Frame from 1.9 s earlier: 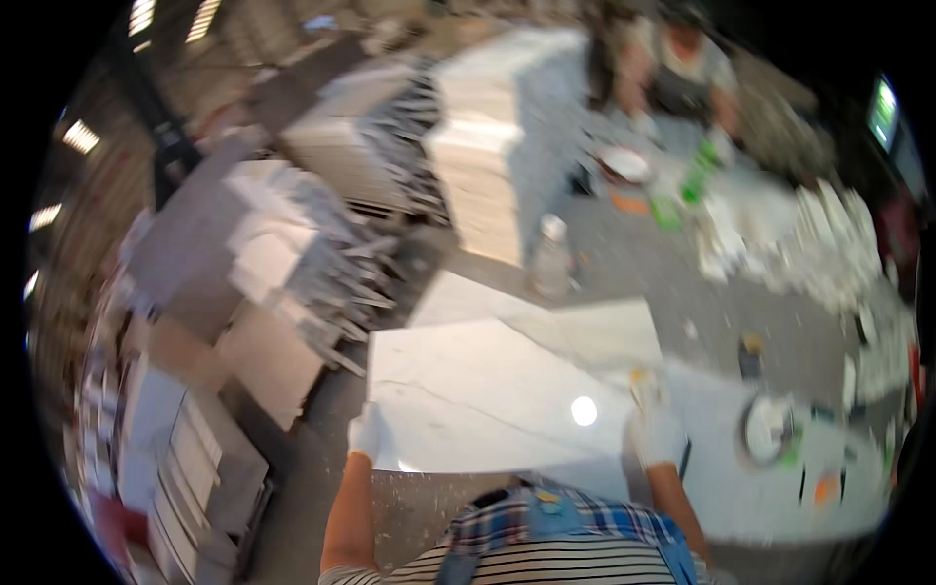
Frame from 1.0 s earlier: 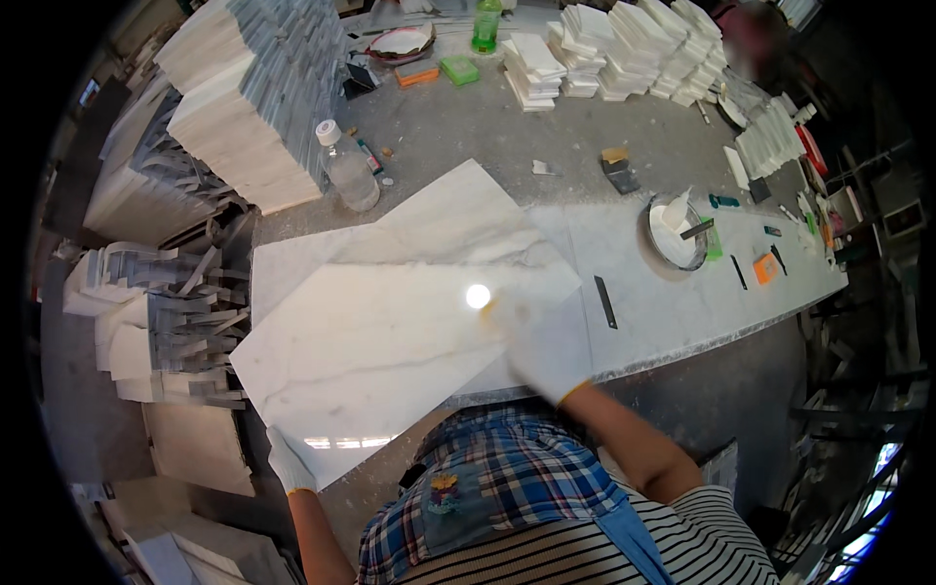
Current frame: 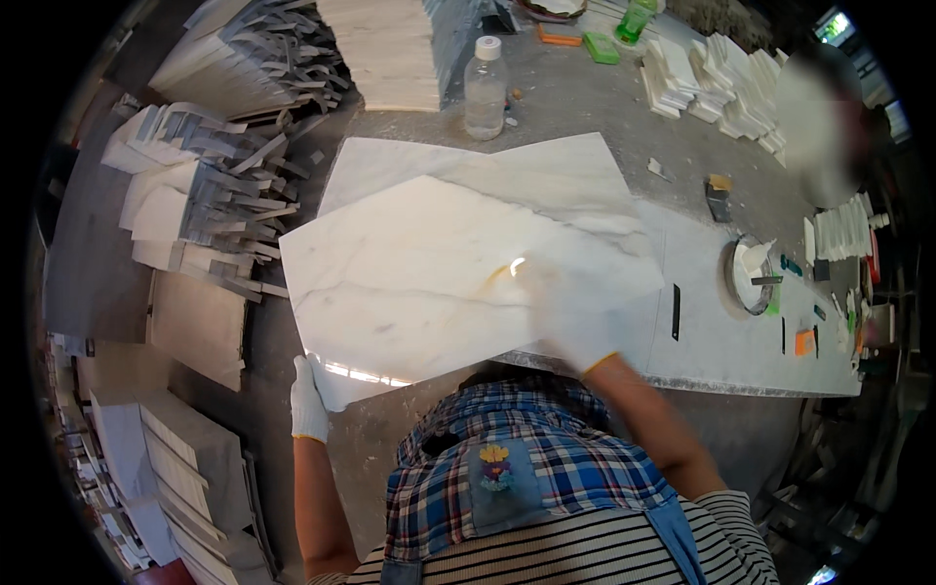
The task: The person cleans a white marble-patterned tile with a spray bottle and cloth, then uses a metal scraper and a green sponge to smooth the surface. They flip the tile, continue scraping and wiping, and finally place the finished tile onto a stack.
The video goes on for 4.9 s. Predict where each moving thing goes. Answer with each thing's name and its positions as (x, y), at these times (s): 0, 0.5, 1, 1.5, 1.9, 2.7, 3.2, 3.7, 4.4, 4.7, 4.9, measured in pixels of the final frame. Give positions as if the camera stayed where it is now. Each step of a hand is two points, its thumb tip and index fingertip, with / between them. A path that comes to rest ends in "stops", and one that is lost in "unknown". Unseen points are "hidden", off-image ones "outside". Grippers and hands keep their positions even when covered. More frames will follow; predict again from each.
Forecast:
white cloth with yellow trim: (513, 278) (544, 261) (539, 237) (362, 263) (314, 371) (395, 297) (532, 261) (550, 219) (365, 274) (330, 249) (314, 339)
clear plastic bottle with white cap: (486, 91) (486, 91) (486, 91) (486, 91) (486, 91) (486, 91) (486, 91) (456, 107) (335, 343) (345, 396) (340, 441)
left hand: (298, 355)/(325, 361) (305, 365)/(334, 380) (293, 381)/(343, 374) (294, 399)/(348, 374) (298, 408)/(349, 377) (288, 411)/(294, 404) (500, 133)/(433, 86) (490, 129)/(451, 115) (329, 308)/(339, 319) (339, 367)/(344, 374) (342, 426)/(342, 422)
right hand: (539, 298)/(530, 275) (551, 298)/(546, 273) (543, 267)/(540, 256) (381, 283)/(361, 264) (340, 362)/(314, 352) (425, 310)/(404, 288) (550, 275)/(547, 248) (562, 241)/(556, 210) (386, 287)/(360, 266) (345, 259)/(326, 239) (324, 327)/(311, 324)

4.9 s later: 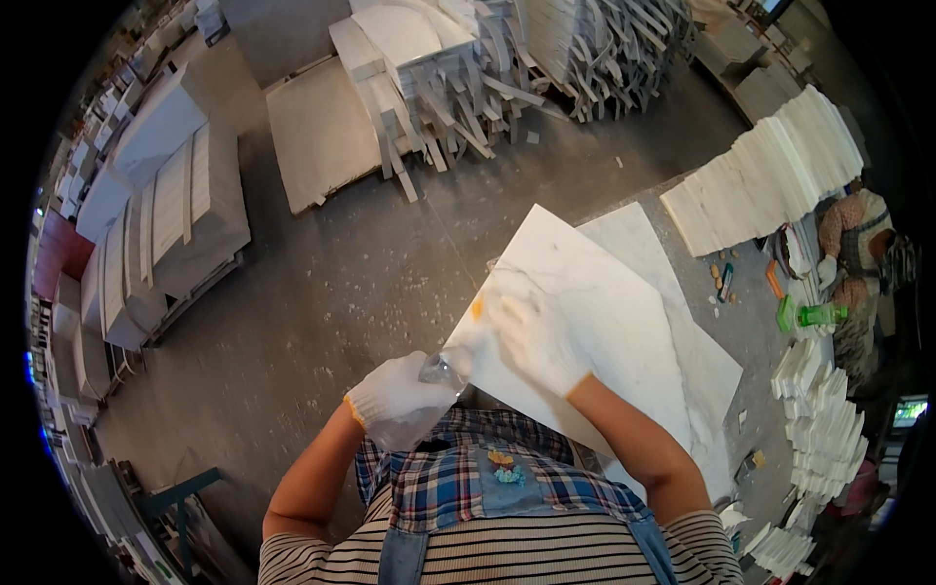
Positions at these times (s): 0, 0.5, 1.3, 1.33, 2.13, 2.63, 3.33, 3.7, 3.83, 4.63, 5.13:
white cloth with yellow trim: (490, 307) (539, 285) (497, 344) (557, 306) (552, 327) (572, 294) (695, 414) (691, 452) (591, 405) (706, 407) (709, 366)
clear plastic bottle with white cap: (424, 398) (394, 413) (378, 419) (368, 411) (476, 390) (487, 399) (514, 421) (507, 400) (536, 387) (536, 393) (524, 408)
left hand: (453, 396)/(432, 380) (411, 425)/(399, 399) (386, 428)/(388, 394) (382, 423)/(389, 387) (478, 414)/(494, 373) (492, 423)/(507, 386) (540, 429)/(525, 412) (522, 406)/(529, 390) (540, 392)/(551, 375) (544, 405)/(553, 369) (533, 424)/(539, 387)
right hand: (511, 310)/(500, 294) (540, 311)/(534, 293) (494, 348)/(487, 335) (504, 336)/(499, 323) (576, 340)/(579, 326) (599, 307)/(597, 299) (676, 417)/(680, 407) (668, 460)/(672, 448) (593, 437)/(600, 420) (692, 414)/(697, 402) (694, 364)/(690, 361)

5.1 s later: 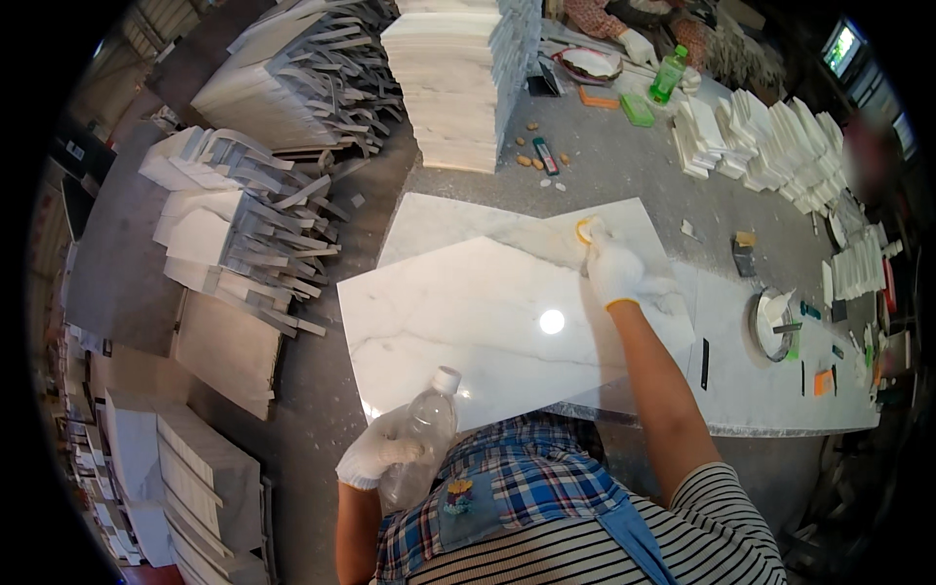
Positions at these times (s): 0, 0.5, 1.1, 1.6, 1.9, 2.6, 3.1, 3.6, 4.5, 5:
white cloth with yellow trim: (591, 233) (587, 216) (623, 204) (654, 293) (606, 310) (637, 296) (633, 280) (639, 332) (604, 360) (631, 353)
clear plastic bottle with white cap: (420, 442) (426, 439) (465, 416) (483, 409) (520, 384) (516, 384) (486, 386) (505, 385) (531, 367) (536, 371)
left hand: (421, 452)/(436, 410) (425, 445)/(438, 403) (464, 418)/(479, 386) (483, 408)/(493, 379) (532, 376)/(535, 370) (527, 376)/(529, 365) (489, 389)/(498, 359) (505, 391)/(517, 364) (529, 379)/(539, 348) (533, 380)/(544, 349)
right hand: (574, 247)/(572, 247) (579, 232)/(580, 224) (621, 221)/(619, 210) (646, 313)/(647, 301) (619, 328)/(612, 311) (630, 326)/(626, 313) (620, 307)/(620, 291) (634, 363)/(636, 340) (625, 379)/(624, 354) (648, 367)/(645, 349)

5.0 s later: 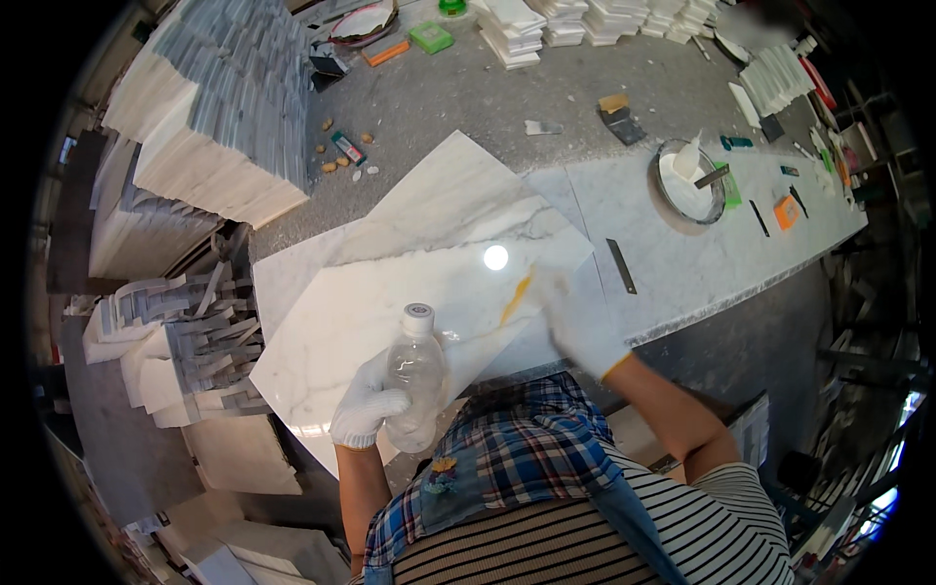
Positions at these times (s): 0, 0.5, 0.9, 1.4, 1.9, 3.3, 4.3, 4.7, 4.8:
white cloth with yellow trim: (531, 295) (460, 280) (339, 316) (463, 142) (252, 391) (404, 333) (431, 293) (357, 353) (385, 370)
clear plastic bottle with white cap: (415, 380) (384, 408) (368, 446) (354, 481) (346, 511) (315, 470) (418, 475) (408, 496) (407, 492)
left hand: (405, 399)/(422, 347) (380, 430)/(392, 371) (367, 463)/(373, 409) (358, 496)/(365, 454) (351, 527)/(357, 484) (315, 488)/(322, 431) (409, 453)/(417, 428) (405, 471)/(426, 446) (404, 470)/(425, 446)
right hand: (557, 303)/(545, 284) (481, 288)/(475, 271) (365, 318)/(356, 306) (450, 161)/(459, 155) (274, 399)/(254, 385) (433, 355)/(405, 338) (459, 315)/(434, 292) (395, 357)/(372, 356) (414, 359)/(390, 363)

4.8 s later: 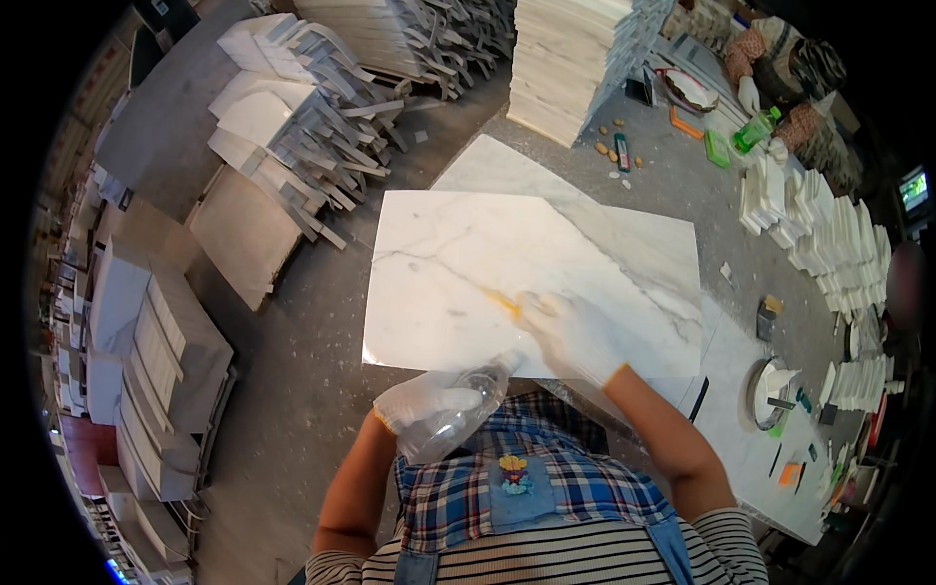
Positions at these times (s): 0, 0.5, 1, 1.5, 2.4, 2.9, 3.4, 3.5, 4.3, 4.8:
white cloth with yellow trim: (521, 309) (537, 335) (609, 326) (683, 331) (732, 363) (727, 400) stops
clear plastic bottle with white cap: (458, 409) (421, 370) (481, 295) (640, 218) (744, 229) stops
left hand: (483, 391)/(498, 389) (415, 376)/(438, 349) (476, 306)/(479, 267) (638, 229)/(634, 188) (745, 242)/(735, 196) (701, 246)/(688, 214) (450, 225)/(437, 207) (423, 222)/(409, 212) (409, 200)/(405, 185) (408, 208)/(393, 205)
right hand: (549, 324)/(530, 308) (564, 333)/(549, 314) (614, 351)/(616, 321) (673, 354)/(676, 336) (728, 385)/(741, 365) (718, 408)/(734, 390) (632, 416)/(632, 401) (607, 418)/(606, 404) (428, 381)/(432, 369) (423, 368)/(416, 366)

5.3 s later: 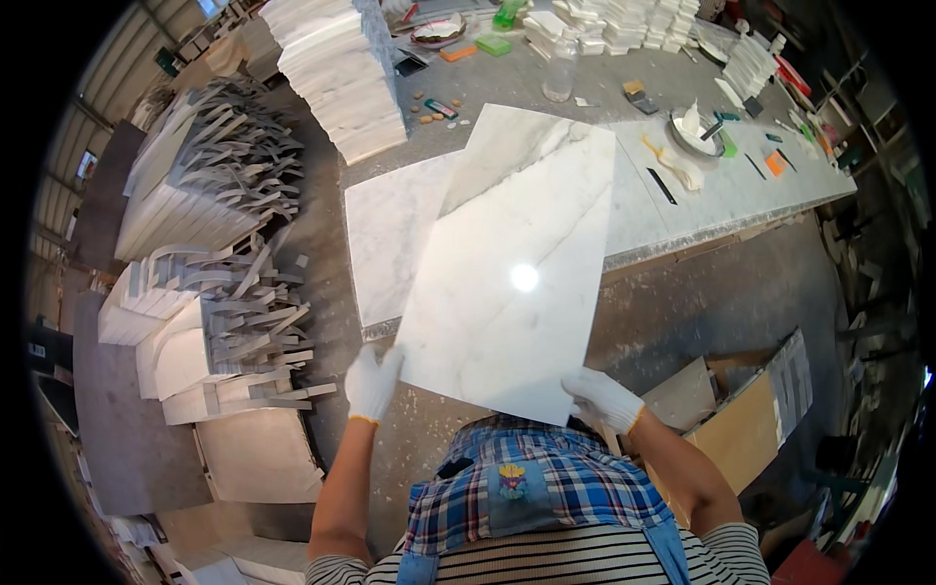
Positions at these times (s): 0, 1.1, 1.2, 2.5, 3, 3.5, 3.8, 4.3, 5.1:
white veined marble tile: (512, 256) (554, 257) (551, 251) (558, 253) (545, 257) (553, 244) (556, 234) (547, 270) (514, 308)
left hand: (400, 349)/(384, 356) (584, 415)/(578, 426) (597, 411)/(589, 420) (515, 239)/(496, 197) (438, 179)/(410, 152) (460, 121)/(444, 144) (452, 122)/(441, 148) (413, 203)/(414, 229) (354, 329)/(363, 331)
right hand: (565, 378)/(552, 373) (658, 370)/(639, 358) (665, 356)/(649, 348) (678, 345)/(660, 335) (666, 353)/(650, 346) (678, 346)/(661, 341) (676, 341)/(661, 340) (695, 335)/(681, 334) (679, 278)/(668, 284)

